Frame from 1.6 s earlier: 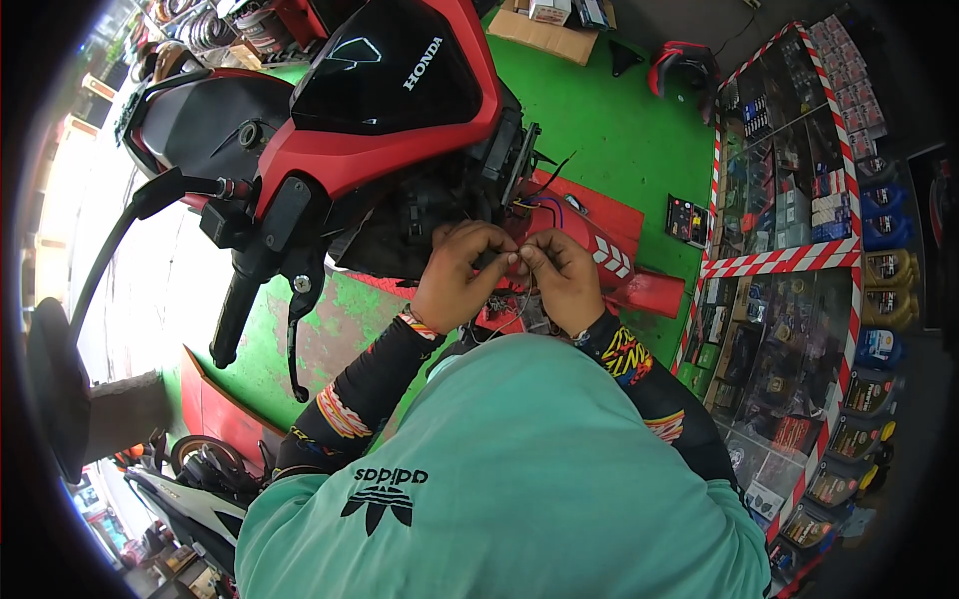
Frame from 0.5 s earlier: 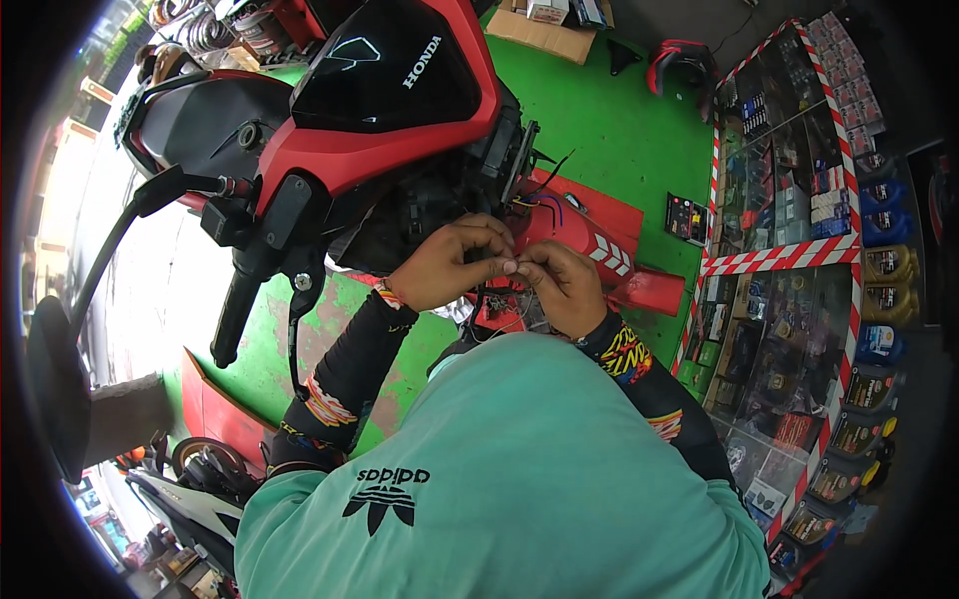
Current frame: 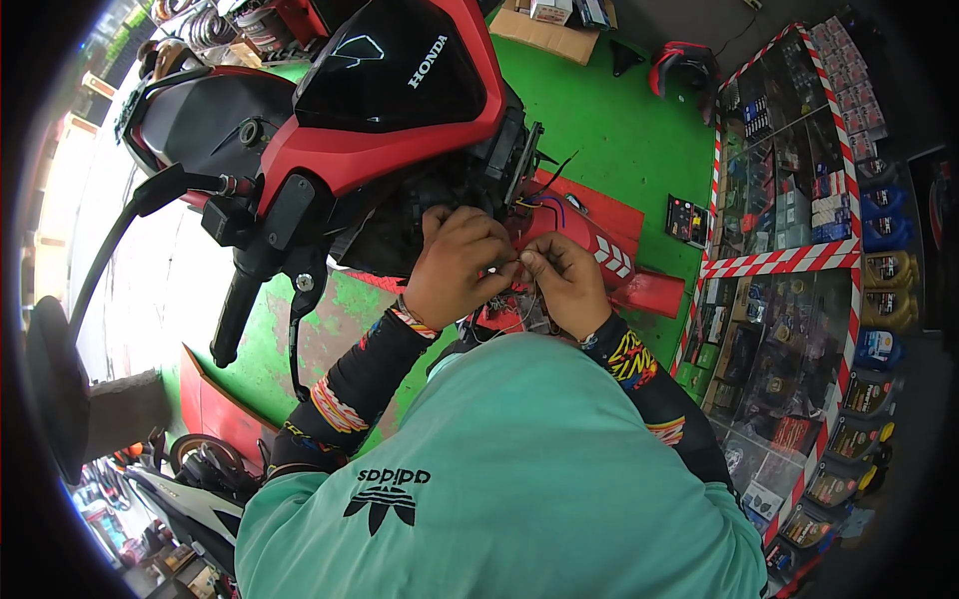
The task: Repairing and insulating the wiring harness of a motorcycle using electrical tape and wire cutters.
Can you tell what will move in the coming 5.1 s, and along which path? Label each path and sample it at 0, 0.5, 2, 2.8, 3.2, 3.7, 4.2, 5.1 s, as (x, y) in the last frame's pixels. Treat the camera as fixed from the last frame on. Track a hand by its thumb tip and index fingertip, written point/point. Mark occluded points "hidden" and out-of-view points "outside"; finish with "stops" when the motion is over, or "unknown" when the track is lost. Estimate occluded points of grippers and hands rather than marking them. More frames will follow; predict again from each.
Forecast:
right hand: (525, 255)/(524, 258) (522, 254)/(520, 262) (518, 250)/(517, 260) (536, 267)/(534, 273) (536, 272)/(548, 263) (536, 260)/(537, 278) (535, 270)/(540, 259) (532, 277)/(538, 276)

